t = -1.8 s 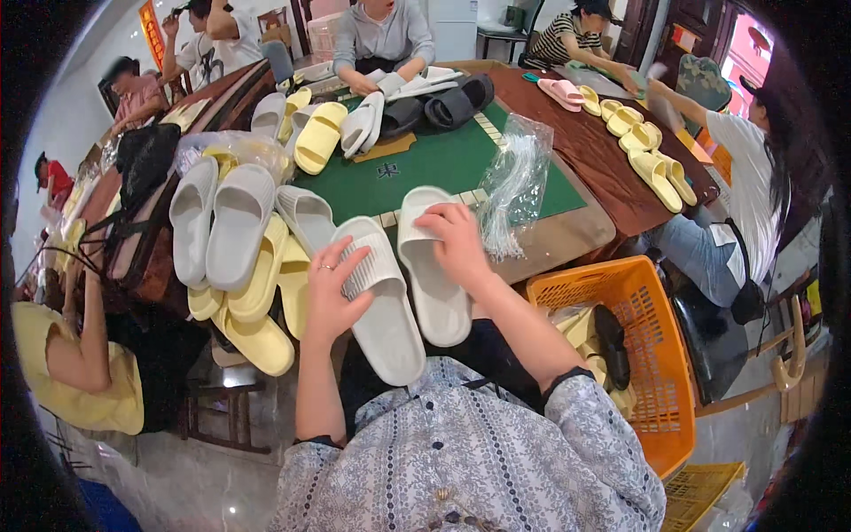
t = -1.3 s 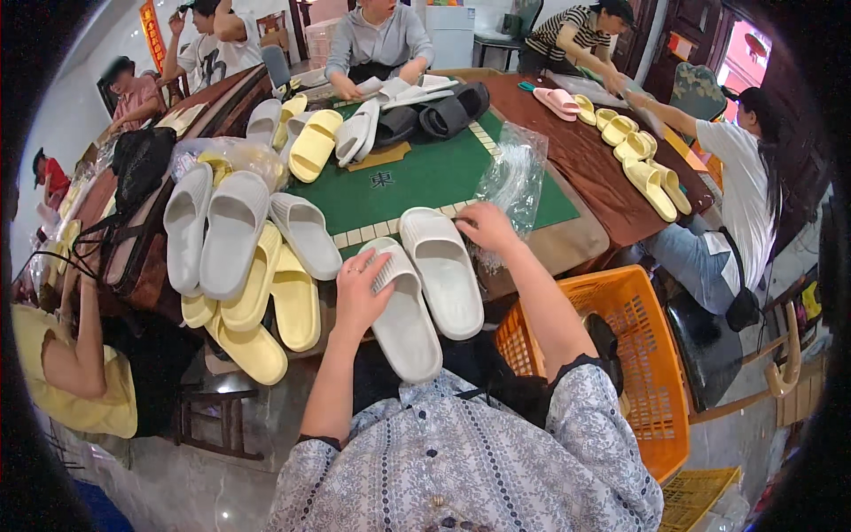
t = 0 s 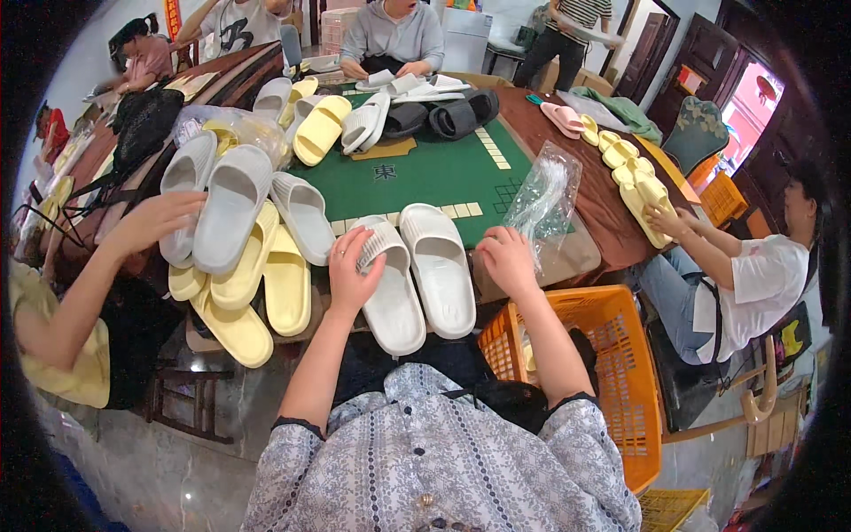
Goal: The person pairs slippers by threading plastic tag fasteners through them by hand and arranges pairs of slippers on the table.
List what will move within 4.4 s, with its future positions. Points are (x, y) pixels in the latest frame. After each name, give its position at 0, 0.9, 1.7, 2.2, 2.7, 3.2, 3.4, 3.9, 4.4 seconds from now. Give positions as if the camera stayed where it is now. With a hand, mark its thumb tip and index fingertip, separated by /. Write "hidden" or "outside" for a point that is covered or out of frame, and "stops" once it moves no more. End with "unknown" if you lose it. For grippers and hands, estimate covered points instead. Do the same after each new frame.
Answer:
light grey slipper: (388, 289) (382, 285) (384, 286) (389, 300) (386, 293) (385, 306) stops
thin plastic tag fastener: hidden (380, 310) (397, 275) (374, 221) (372, 213) (381, 209) (396, 204) (422, 216) (424, 227)
left hand: (380, 257)/(371, 233) (329, 275)/(341, 277) (362, 232)/(353, 224) (379, 221)/(373, 225) (375, 218)/(371, 221) (381, 215)/(380, 216) (393, 207)/(391, 205) (420, 223)/(417, 226) (422, 226)/(423, 228)
right hand: (485, 251)/(485, 248) (421, 344)/(429, 341) (420, 300)/(428, 302) (392, 279)/(399, 281) (502, 300)/(504, 301) (500, 250)/(493, 245) (448, 269)/(445, 267) (427, 259)/(422, 263) (420, 270)/(421, 271)

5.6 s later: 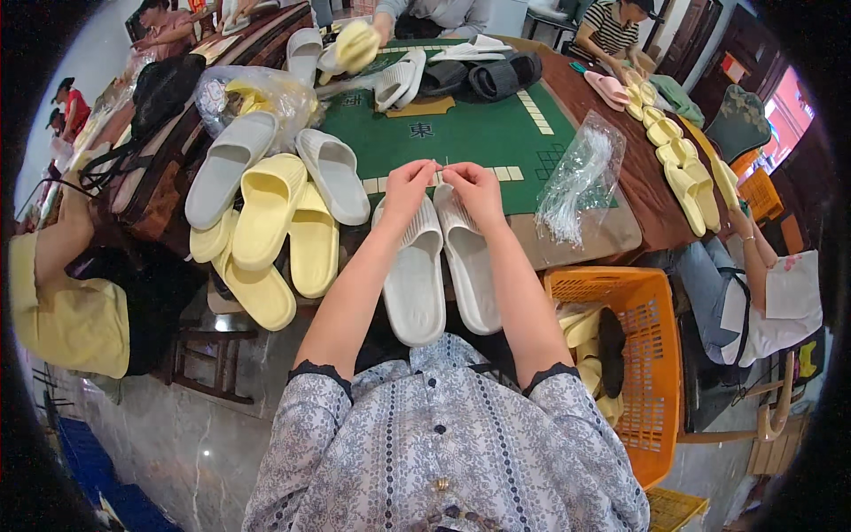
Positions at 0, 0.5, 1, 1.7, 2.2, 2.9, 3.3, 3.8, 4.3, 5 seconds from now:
left hand: (432, 165)/(438, 164) (441, 176)/(441, 174) (431, 167)/(434, 165) (428, 166)/(433, 167) (432, 172)/(436, 171) (431, 170)/(431, 166) (501, 235)/(530, 229) (469, 304)/(501, 280) (485, 307)/(513, 272) (507, 321)/(531, 273)

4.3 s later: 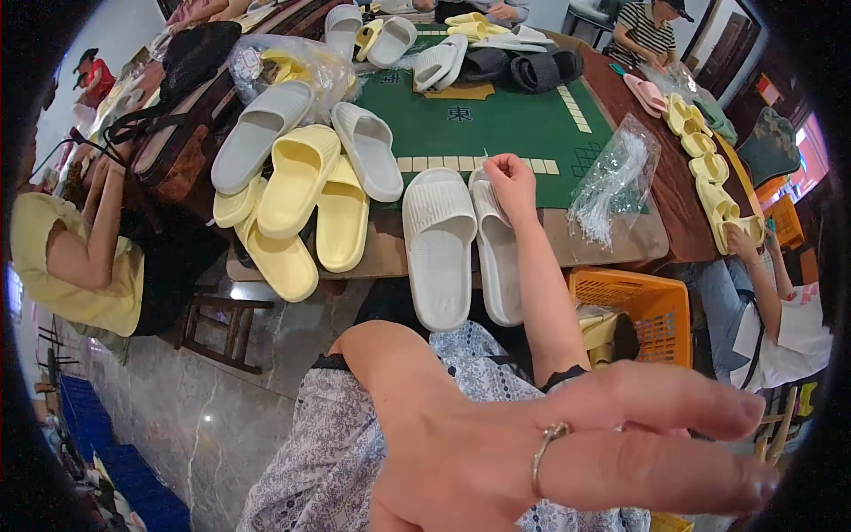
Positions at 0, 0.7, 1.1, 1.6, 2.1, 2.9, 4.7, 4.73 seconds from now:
left hand: (536, 297)/(562, 264) (554, 314)/(579, 267) (591, 312)/(617, 259) (602, 337)/(634, 277) (597, 348)/(633, 274) (573, 373)/(618, 280) (605, 435)/(684, 294) (605, 437)/(685, 296)

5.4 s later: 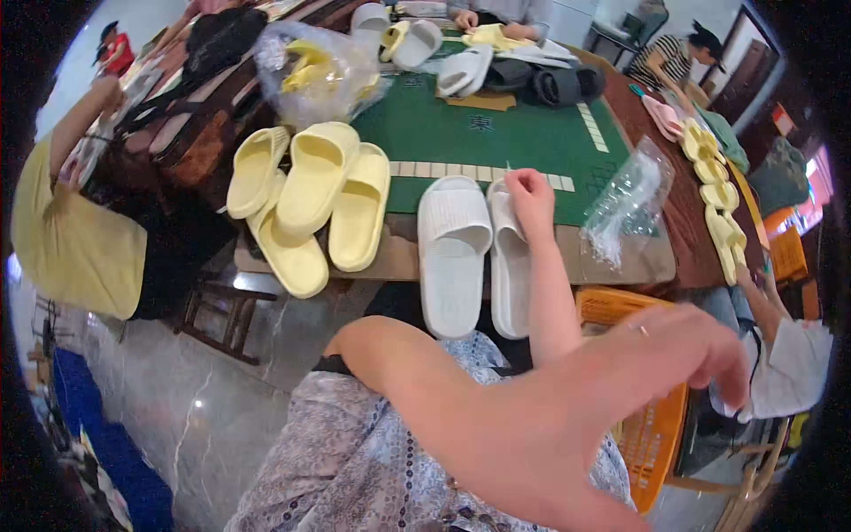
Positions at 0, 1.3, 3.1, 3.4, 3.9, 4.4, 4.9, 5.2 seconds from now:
light grey slipper: (453, 255) (446, 239) (263, 146) stops
light grey slipper: (509, 262) (505, 260) (371, 153) stops
white slipper: (457, 73) (457, 73) (457, 73) (457, 73) (457, 68) (460, 115) (467, 219) (467, 215)
white slipper: (477, 65) (477, 65) (477, 65) (477, 65) (472, 53) (480, 91) (503, 185) (512, 193)
left hand: (612, 528)/(720, 379) (494, 238)/(475, 238) (457, 185)/(452, 150) (479, 138)/(460, 98) (459, 98)/(455, 73) (467, 158)/(455, 117) (467, 269)/(486, 249) (440, 269)/(466, 243)
right hand: (508, 176)/(510, 177) (531, 168)/(527, 167) (504, 213)/(506, 214) (503, 221)/(506, 222) (509, 226)/(513, 229) (514, 215)/(515, 216) (509, 208)/(540, 183) (527, 201)/(537, 188)

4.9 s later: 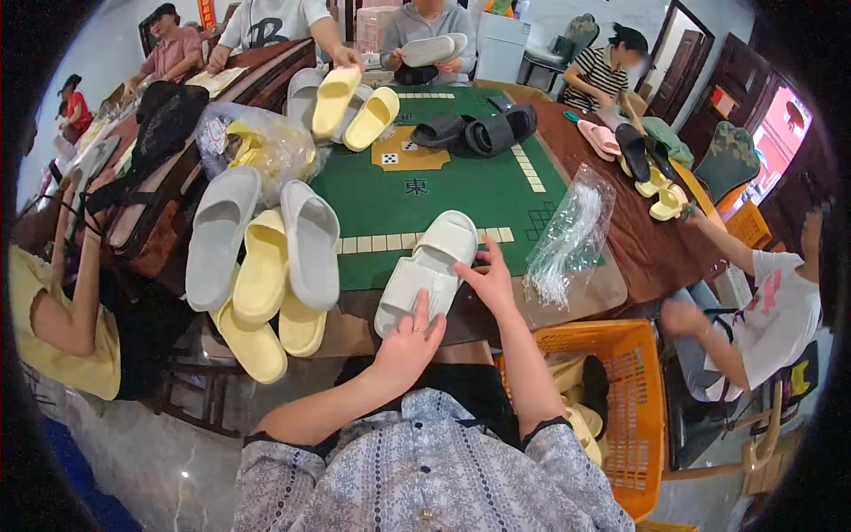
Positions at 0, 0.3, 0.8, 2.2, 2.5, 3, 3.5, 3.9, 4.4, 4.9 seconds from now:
white slipper: (415, 290) (413, 289) (423, 285) (411, 307) (411, 307) (415, 305) (409, 302) stops
white slipper: (448, 247) (456, 256) (480, 273) (459, 279) stops
thin plastic tag fastener: hidden hidden hidden hidden hidden (473, 309) (422, 317) (364, 332) (350, 318) (362, 315)
left hand: (422, 335)/(437, 315) (396, 340)/(416, 314) (350, 265)/(368, 250) (423, 319)/(408, 271) (422, 316)/(406, 271) (418, 313)/(407, 272) (413, 316)/(418, 311) (342, 280)/(348, 279) (328, 258)/(334, 259) (337, 266)/(346, 265)
right hand: (457, 268)/(485, 237) (473, 259)/(482, 245) (499, 260)/(497, 250) (519, 311)/(514, 307) (525, 308)/(517, 296) (480, 316)/(478, 309) (427, 327)/(429, 324) (377, 381)/(383, 377) (377, 377)/(384, 375) (385, 370)/(390, 369)

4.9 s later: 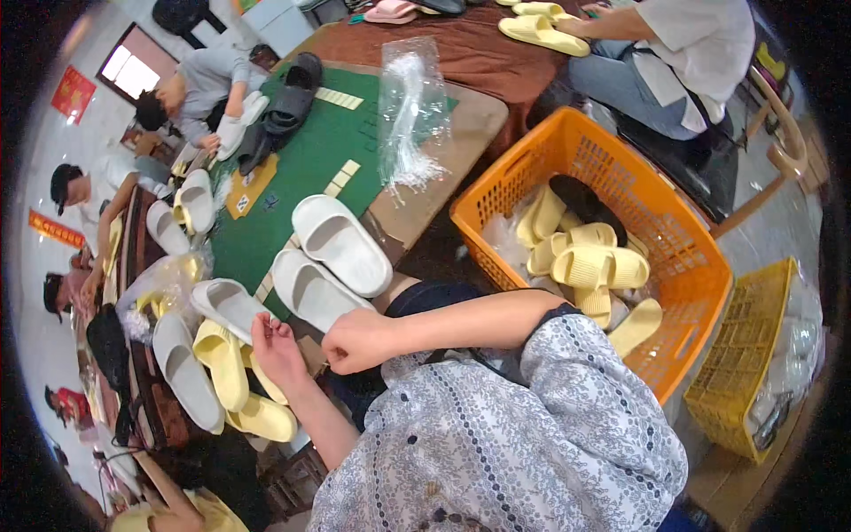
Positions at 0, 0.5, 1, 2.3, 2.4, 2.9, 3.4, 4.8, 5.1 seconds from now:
white slipper: (316, 293) (316, 293) (316, 293) (316, 293) (316, 293) (340, 292) (335, 287) (336, 302) (336, 302)
white slipper: (342, 245) (342, 245) (342, 245) (342, 245) (342, 245) (342, 245) (342, 245) (367, 244) (362, 245)
thin plastic tag fastener: (293, 338) (290, 349) (291, 349) (313, 305) (315, 296) (308, 268) (288, 242) (320, 219) (317, 220)
left hand: (253, 321)/(258, 314) (252, 328)/(258, 322) (251, 335)/(256, 328) (289, 300)/(294, 295) (289, 295)/(288, 287) (293, 253)/(295, 267) (283, 245)/(285, 249) (326, 221)/(324, 226) (323, 222)/(322, 223)
right hand: (340, 363)/(345, 359) (335, 383)/(339, 378) (339, 381)/(344, 374) (334, 315)/(346, 315) (352, 303)/(364, 302) (320, 284)/(332, 278) (354, 268)/(363, 263) (351, 247)/(362, 243) (345, 253)/(356, 246)

